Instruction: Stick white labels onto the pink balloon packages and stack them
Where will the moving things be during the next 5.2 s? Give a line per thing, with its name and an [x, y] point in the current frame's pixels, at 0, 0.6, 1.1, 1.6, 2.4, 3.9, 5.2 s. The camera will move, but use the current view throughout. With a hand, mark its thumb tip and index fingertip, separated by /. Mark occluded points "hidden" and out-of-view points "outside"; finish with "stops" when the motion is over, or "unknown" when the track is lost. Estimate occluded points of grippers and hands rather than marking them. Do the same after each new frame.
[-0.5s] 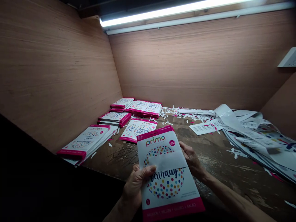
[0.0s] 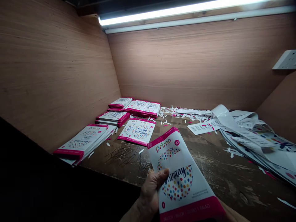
bundle of pink balloon packages: [180, 178] [173, 169] [181, 164] [211, 161] [193, 171] [189, 170] [188, 168]
left hand: [169, 172]/[172, 164] [167, 166]/[165, 160] [179, 160]/[179, 153] [178, 162]/[195, 167] [176, 161]/[179, 159] [180, 179]/[179, 156] [180, 196]/[182, 159]

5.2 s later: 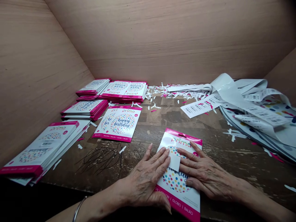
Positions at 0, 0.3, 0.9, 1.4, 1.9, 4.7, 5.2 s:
bundle of pink balloon packages: [179, 171] [179, 172] [180, 174] [180, 173] [179, 172] [181, 165] [181, 165]
left hand: [169, 213]/[171, 160] [172, 212]/[173, 160] [175, 210]/[176, 161] [173, 216]/[175, 161] [172, 217]/[175, 161] unknown
right hand: [188, 184]/[171, 165] [188, 184]/[172, 169] [188, 184]/[171, 167] [195, 188]/[183, 167] [196, 191]/[182, 170] outside outside

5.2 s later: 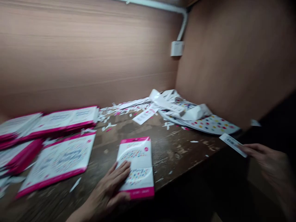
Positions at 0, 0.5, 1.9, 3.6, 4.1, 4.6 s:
bundle of pink balloon packages: [135, 168] [135, 168] [132, 175] hidden outside outside
white barcode label: [233, 145] [130, 168] [128, 173] hidden outside outside
left hand: [126, 199]/[131, 171] [131, 208]/[131, 179] [131, 207]/[131, 178] unknown
right hand: [238, 148]/[241, 147] [134, 167]/[141, 166] [143, 162]/[149, 151] unknown

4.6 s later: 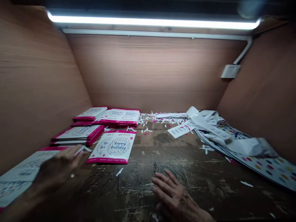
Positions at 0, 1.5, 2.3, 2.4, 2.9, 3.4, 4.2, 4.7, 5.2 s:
white label backing strip: [206, 125] [211, 121] [267, 139] [285, 140] outside outside hidden hidden outside
left hand: [83, 154]/[85, 152] [186, 175]/[186, 174] [251, 135]/[246, 139] [266, 138]/[256, 141] [294, 146]/[275, 150] [290, 144]/[276, 152] unknown
right hand: [159, 205]/[153, 190] [212, 122]/[214, 124] [269, 153]/[269, 146] [281, 157]/[275, 147] [284, 159]/[275, 154] [283, 164]/[277, 163] outside outside [279, 154]/[276, 140]

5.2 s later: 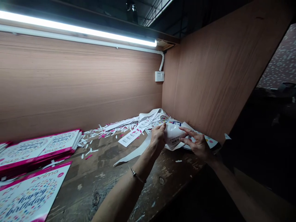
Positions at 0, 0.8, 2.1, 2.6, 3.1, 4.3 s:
left hand: [167, 120]/[167, 126] [171, 130]/[171, 134] unknown
right hand: [181, 138]/[179, 128] [175, 137]/[173, 134] [215, 156]/[219, 162] [213, 156]/[218, 162] [204, 146]/[205, 137] [178, 138]/[180, 141]

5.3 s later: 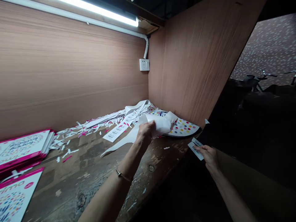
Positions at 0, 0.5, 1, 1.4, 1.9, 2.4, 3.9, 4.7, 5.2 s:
white label backing strip: [159, 125] [157, 125] [157, 124] [154, 117] [156, 120] [153, 116] hidden [149, 119] [145, 114]
white barcode label: [196, 151] [192, 151] [194, 152] [189, 152] [189, 152] [189, 152] [189, 152] [189, 152] hidden
left hand: [155, 121]/[156, 122] [153, 121]/[154, 122] [152, 120]/[152, 121] [149, 108]/[150, 113] [154, 119]/[156, 117] [155, 115]/[156, 119] unknown
right hand: [195, 145]/[199, 150] [189, 144]/[195, 148] [198, 148]/[200, 153] [164, 123]/[164, 114] [167, 118]/[168, 116] [160, 124]/[157, 121] [184, 152]/[187, 158] [191, 161]/[190, 165] [158, 125]/[157, 120]

